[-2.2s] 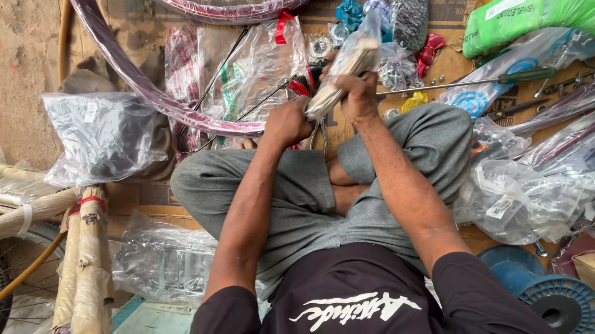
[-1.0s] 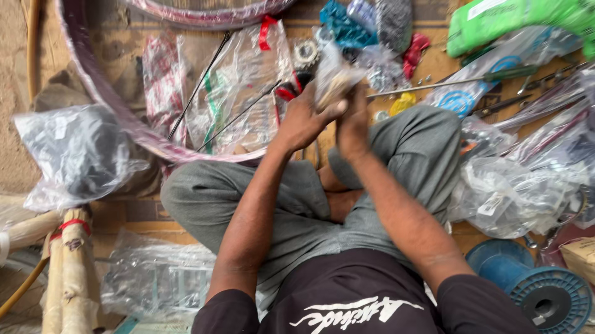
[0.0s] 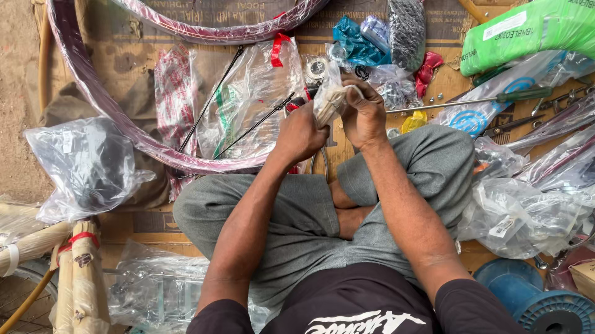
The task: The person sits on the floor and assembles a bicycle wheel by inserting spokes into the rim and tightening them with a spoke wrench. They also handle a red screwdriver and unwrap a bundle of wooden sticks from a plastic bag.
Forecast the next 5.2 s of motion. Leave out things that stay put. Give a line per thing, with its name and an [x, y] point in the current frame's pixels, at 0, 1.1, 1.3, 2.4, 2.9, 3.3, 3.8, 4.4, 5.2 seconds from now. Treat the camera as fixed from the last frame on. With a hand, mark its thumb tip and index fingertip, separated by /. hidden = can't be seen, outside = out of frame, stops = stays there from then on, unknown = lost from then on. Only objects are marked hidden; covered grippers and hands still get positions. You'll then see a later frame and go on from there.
curved maroon mudguard with white tip in plastic sleeve: [144, 142] [151, 137] [151, 142] [154, 139] [143, 152] [152, 148] [147, 144] [175, 141] [170, 116]
brown paper wrapping: [329, 104] [334, 113] [331, 113] [328, 113] [335, 117] [342, 118] [335, 115] [348, 133] [355, 97]
left hand: [325, 127]/[319, 109] [325, 137]/[322, 120] [331, 134]/[322, 111] [323, 131]/[307, 114] [318, 143]/[312, 128] [322, 144]/[320, 130] [320, 142]/[317, 126] [327, 155]/[331, 125] [332, 126]/[329, 101]
right hand: [353, 92]/[349, 85] [325, 101]/[321, 105] [336, 93]/[326, 88] [345, 93]/[342, 84] [367, 85]/[333, 82] [362, 83]/[357, 88] [368, 85]/[351, 80] [374, 107]/[359, 119] [374, 28]/[345, 20]

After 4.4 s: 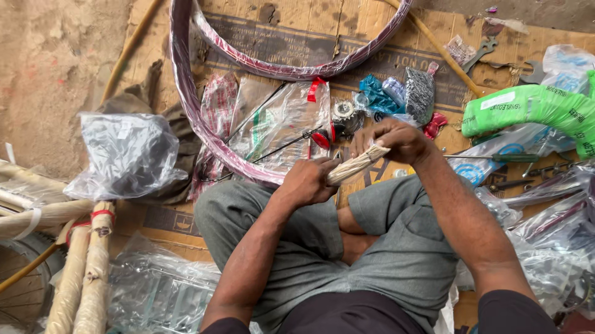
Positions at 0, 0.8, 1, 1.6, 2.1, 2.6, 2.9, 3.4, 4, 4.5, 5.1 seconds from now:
curved maroon mudguard with white tip in plastic sleeve: [214, 146] [211, 128] [198, 128] [188, 126] [188, 126] [194, 131] [195, 137] [199, 137] stops
brown paper wrapping: [357, 163] [364, 138] [350, 121] [359, 85] [361, 86] [372, 87] [382, 83] [383, 109] [389, 121] [385, 117] [388, 123]
left hand: [336, 183]/[342, 158] [342, 160]/[342, 139] [332, 152]/[331, 131] [314, 144]/[314, 133] [315, 146]/[314, 136] [320, 151]/[320, 139] [325, 155]/[326, 143] [349, 154]/[335, 110] [340, 178]/[339, 160] [350, 173]/[347, 148] [346, 175]/[347, 157]
right hand: [381, 141]/[368, 151] [386, 86]/[364, 79] [367, 121]/[362, 104] [318, 137]/[326, 124] [316, 120]/[333, 108] [347, 121]/[357, 104] [354, 98]/[374, 78] [355, 125]/[379, 94] [380, 115]/[400, 94] [357, 124]/[390, 102] [371, 118]/[409, 88]

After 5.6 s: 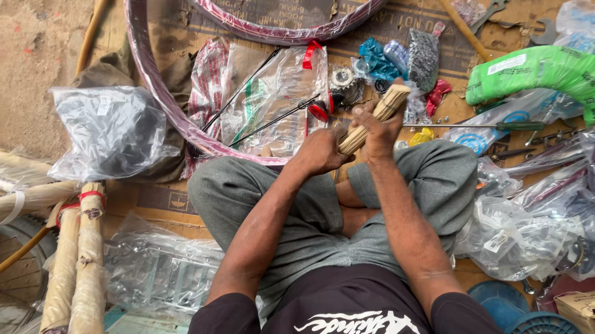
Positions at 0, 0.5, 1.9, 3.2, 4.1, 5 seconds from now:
brown paper wrapping: [376, 118] [377, 117] [360, 124] [368, 122] [363, 118] [354, 129]
left hand: [354, 157]/[346, 138] [361, 161]/[344, 142] [340, 157]/[332, 149] [342, 157]/[337, 144] [354, 129]/[350, 127] [350, 140]/[346, 139]
right hand: [358, 112]/[395, 79] [369, 104]/[411, 73] [393, 98]/[386, 89] [413, 85]/[386, 83] [382, 97]/[374, 85] [355, 134]/[352, 121]

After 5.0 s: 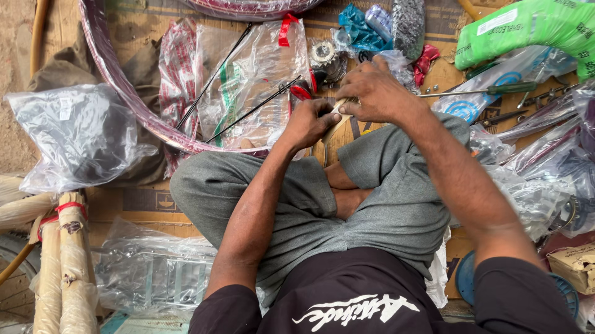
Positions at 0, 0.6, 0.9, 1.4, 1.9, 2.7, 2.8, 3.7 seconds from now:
curved maroon mudguard with white tip in plastic sleeve: [149, 121] [150, 113] [153, 114] [151, 119] [147, 114] [152, 112] [144, 112] [146, 105]
brown paper wrapping: [342, 106] [371, 69] [377, 64] [322, 69] [307, 52] hidden hidden hidden
left hand: [338, 118]/[335, 117] [337, 101]/[331, 101] [341, 113]/[330, 107] [333, 120]/[324, 111] [318, 122]/[320, 110] [314, 109]/[312, 93] [318, 110]/[313, 97] [311, 89]/[306, 96]
right hand: [344, 111]/[340, 97] [377, 62]/[378, 60] [389, 52]/[391, 52] [360, 76]/[338, 70] [366, 74]/[377, 46] [425, 29]/[422, 31] [396, 53]/[396, 48] [363, 90]/[361, 81]

